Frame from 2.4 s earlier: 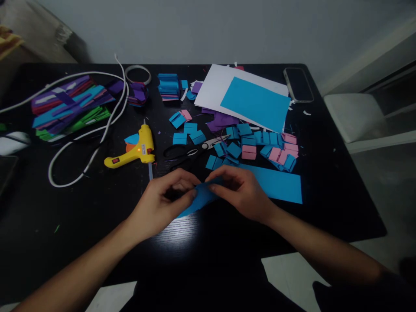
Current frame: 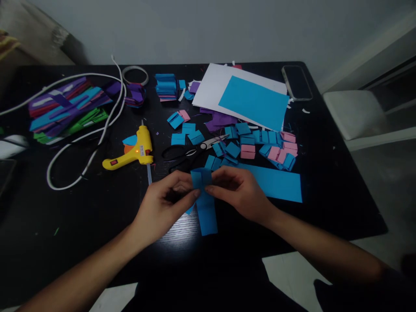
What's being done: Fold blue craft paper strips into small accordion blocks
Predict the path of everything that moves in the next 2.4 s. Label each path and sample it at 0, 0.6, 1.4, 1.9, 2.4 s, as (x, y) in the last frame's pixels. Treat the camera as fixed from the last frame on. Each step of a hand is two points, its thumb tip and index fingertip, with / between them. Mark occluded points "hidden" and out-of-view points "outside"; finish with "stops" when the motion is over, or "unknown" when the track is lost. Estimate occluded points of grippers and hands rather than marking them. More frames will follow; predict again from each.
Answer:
blue craft paper strip: (205, 201) (205, 204) (203, 207) (208, 208) (205, 211)
left hand: (199, 191)/(198, 189) (190, 192)/(202, 192) (198, 191)/(200, 192) (198, 190)/(200, 194) (196, 192)/(197, 197)
right hand: (203, 193)/(206, 185) (210, 187)/(206, 187) (203, 191)/(202, 190) stops

